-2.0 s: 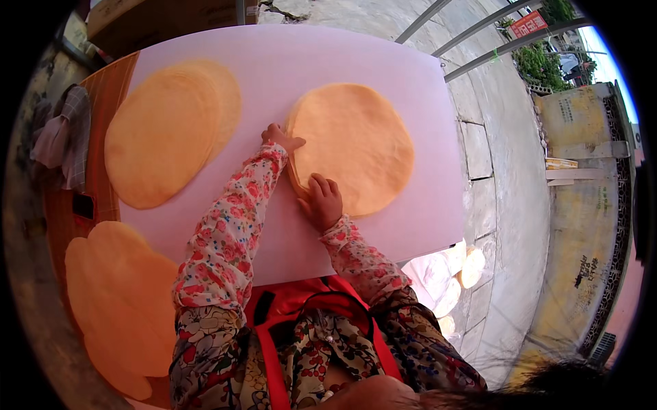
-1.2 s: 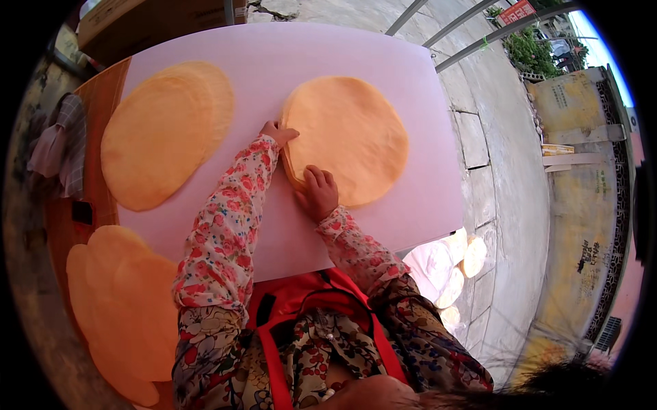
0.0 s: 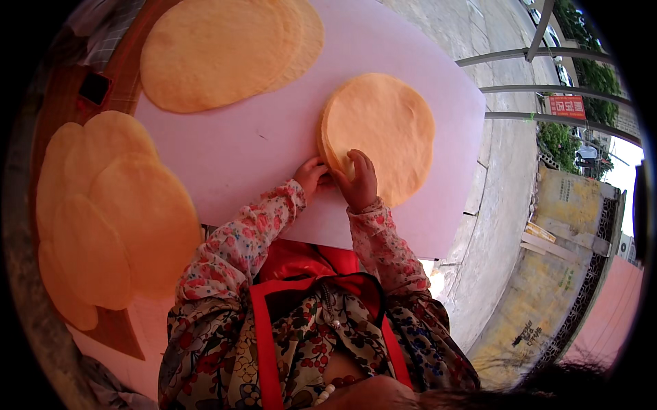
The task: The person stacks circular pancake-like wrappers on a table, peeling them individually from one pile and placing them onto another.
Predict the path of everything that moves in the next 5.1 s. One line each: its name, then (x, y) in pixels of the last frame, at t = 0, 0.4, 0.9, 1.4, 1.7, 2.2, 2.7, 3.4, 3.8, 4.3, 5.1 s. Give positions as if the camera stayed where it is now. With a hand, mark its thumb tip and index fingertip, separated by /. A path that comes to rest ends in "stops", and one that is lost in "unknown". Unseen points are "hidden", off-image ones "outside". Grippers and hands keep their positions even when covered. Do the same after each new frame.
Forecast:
left hand: (327, 165)/(333, 161) (336, 164)/(336, 160) (338, 163)/(333, 159) (337, 164)/(331, 162) (338, 161)/(331, 163) (331, 164)/(331, 161) (328, 163)/(334, 161) (335, 164)/(330, 161) (329, 166)/(326, 161) (332, 149)/(322, 146) (321, 158)/(315, 153)
right hand: (339, 170)/(352, 154) (354, 164)/(356, 165) (352, 172)/(359, 162) (346, 180)/(356, 161) (420, 161)/(420, 148) (353, 182)/(356, 167) (354, 180)/(358, 166) (352, 180)/(360, 161) (342, 182)/(350, 165) (341, 187)/(356, 165) (384, 208)/(386, 209)

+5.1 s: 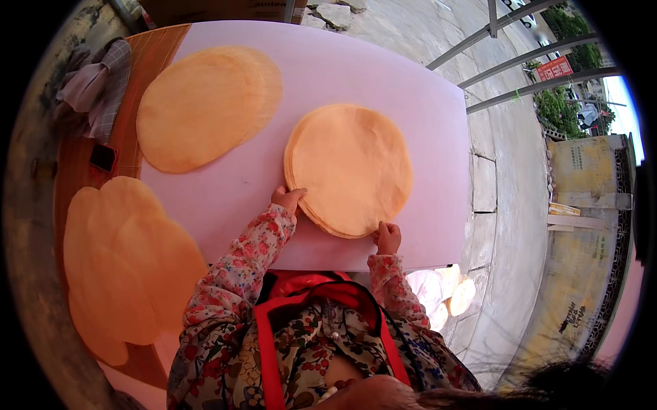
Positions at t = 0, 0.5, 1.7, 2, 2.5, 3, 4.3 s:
neat stack of round yellow wrappers: (349, 170) (308, 184) (297, 185) stops
left hand: (304, 189)/(299, 185) (259, 211)/(248, 199) (238, 207)/(229, 191) (243, 207)/(231, 193) (302, 183)/(293, 158) (315, 190)/(305, 164) (321, 187)/(309, 167)
right hand: (380, 223)/(383, 223) (369, 193)/(381, 180) (379, 167)/(387, 153) (352, 184)/(358, 166) (304, 127)/(304, 111) (259, 89)/(269, 88) (239, 108)/(236, 103)

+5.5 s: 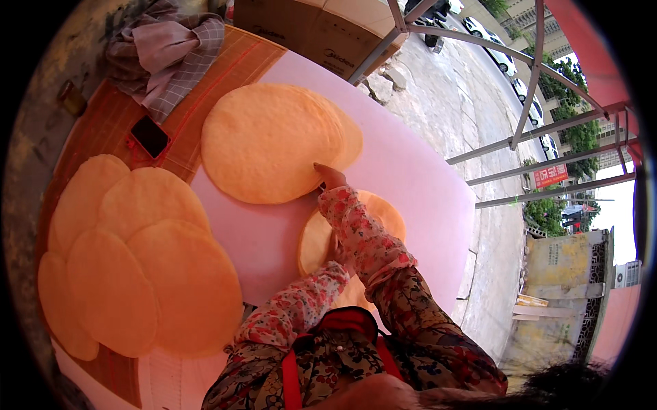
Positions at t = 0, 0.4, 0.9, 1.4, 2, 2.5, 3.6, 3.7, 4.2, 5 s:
neat stack of round yellow wrappers: (351, 251) (351, 251) (351, 251) (354, 253) (339, 248) (326, 244) (280, 221) stops
uneven stack of round yellow wrappers: (278, 143) (283, 132) (484, 201) (434, 258) (432, 256) (432, 260) (381, 262) (386, 264) (400, 270) (390, 267)
single thin yellow wrapper: hidden hidden hidden hidden hidden hidden (402, 267) (402, 267) (417, 273) (452, 282)
left hand: (364, 255)/(357, 234) (358, 259)/(354, 236) (350, 254)/(352, 230) (311, 262)/(295, 251) (299, 269)/(282, 266) (275, 245)/(270, 233) (340, 254)/(335, 251) (348, 266)/(344, 262) (365, 293)/(364, 285) (361, 265)/(353, 261)
right hand: (316, 165)/(315, 166) (333, 139)/(332, 133) (509, 194)/(506, 185) (413, 263)/(412, 262) (413, 263)/(414, 257) (410, 266)/(410, 262) (349, 300)/(366, 278) (360, 304)/(373, 283) (377, 272)/(383, 264) (476, 294)/(471, 285)

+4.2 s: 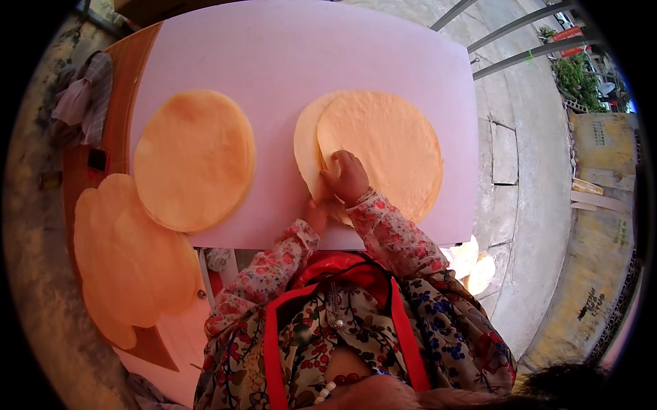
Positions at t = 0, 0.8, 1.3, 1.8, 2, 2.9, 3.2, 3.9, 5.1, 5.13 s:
single thin yellow wrapper: (380, 159) (454, 164) (375, 122) (364, 151) (376, 157) (385, 100) (395, 91) (380, 159) hidden hidden
left hand: (330, 200)/(331, 191) (319, 168)/(310, 166) (322, 172)/(320, 170) (326, 173)/(320, 169) (326, 171)/(317, 167) (361, 83)/(367, 70) (342, 135)/(345, 127) (325, 193)/(320, 195) (349, 198)/(341, 187) (348, 200)/(340, 188)
right hand: (330, 171)/(338, 159) (497, 179)/(487, 166) (372, 175)/(368, 169) (411, 191)/(406, 187) (414, 200)/(410, 197) (440, 110)/(442, 103) (468, 120)/(469, 115) (421, 194)/(418, 195) (381, 156)/(377, 155) (394, 152)/(388, 149)

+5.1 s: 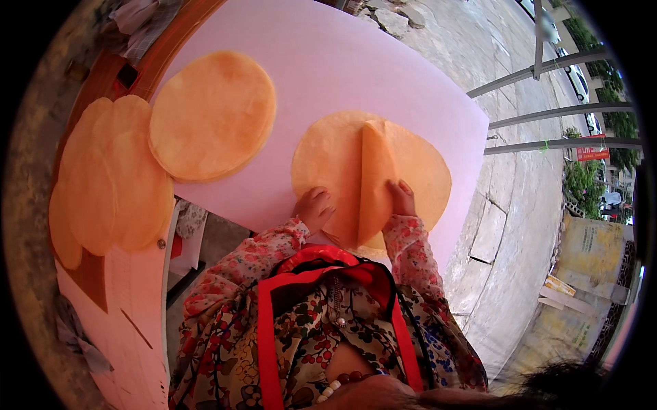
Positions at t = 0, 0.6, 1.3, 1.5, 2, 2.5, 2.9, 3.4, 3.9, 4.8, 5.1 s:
uneven stack of round yellow wrappers: (372, 179) (372, 180) (369, 177) (376, 177) (372, 183) (419, 194) (396, 188) (382, 185) (381, 186) (384, 190) (380, 185)
left hand: (332, 210)/(328, 197) (305, 168)/(296, 165) (307, 155)/(304, 154) (325, 158)/(323, 155) (316, 175)/(301, 166) (312, 172)/(310, 171) (331, 174)/(327, 174) (340, 179)/(337, 177) (340, 174)/(333, 172) (331, 171)/(334, 156) (346, 181)/(349, 164)
right hand: (390, 182)/(385, 178) (350, 164)/(356, 171) (333, 146)/(338, 154) (338, 138)/(341, 146) (393, 160)/(387, 158) (538, 207)/(526, 187) (374, 168)/(379, 175) (345, 157)/(350, 165) (349, 161)/(347, 167) (381, 170)/(380, 175) (369, 158)/(369, 164)

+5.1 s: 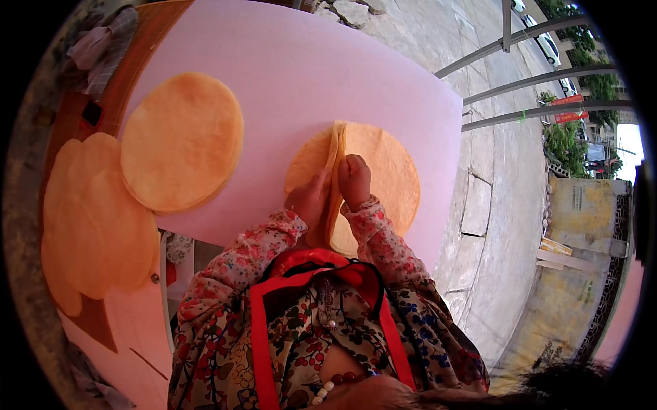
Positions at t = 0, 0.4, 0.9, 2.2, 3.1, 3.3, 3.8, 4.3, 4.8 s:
uneven stack of round yellow wrappers: (359, 184) (357, 185) (380, 196) (368, 195) (343, 189) (342, 189) (343, 190) (441, 189) (340, 188)
left hand: (324, 187)/(325, 169) (334, 196)/(335, 183) (286, 174)/(280, 168) (285, 203)/(275, 190) (293, 200)/(291, 200) (299, 205)/(299, 202) (292, 200)/(286, 200) (278, 191)/(279, 199) (286, 197)/(288, 198)
right hand: (344, 160)/(345, 166) (335, 164)/(340, 169) (470, 195)/(461, 187) (448, 193)/(444, 185) (296, 208)/(300, 209) (298, 209)/(303, 209) (357, 199)/(355, 197) (459, 190)/(456, 179) (304, 215)/(302, 210)

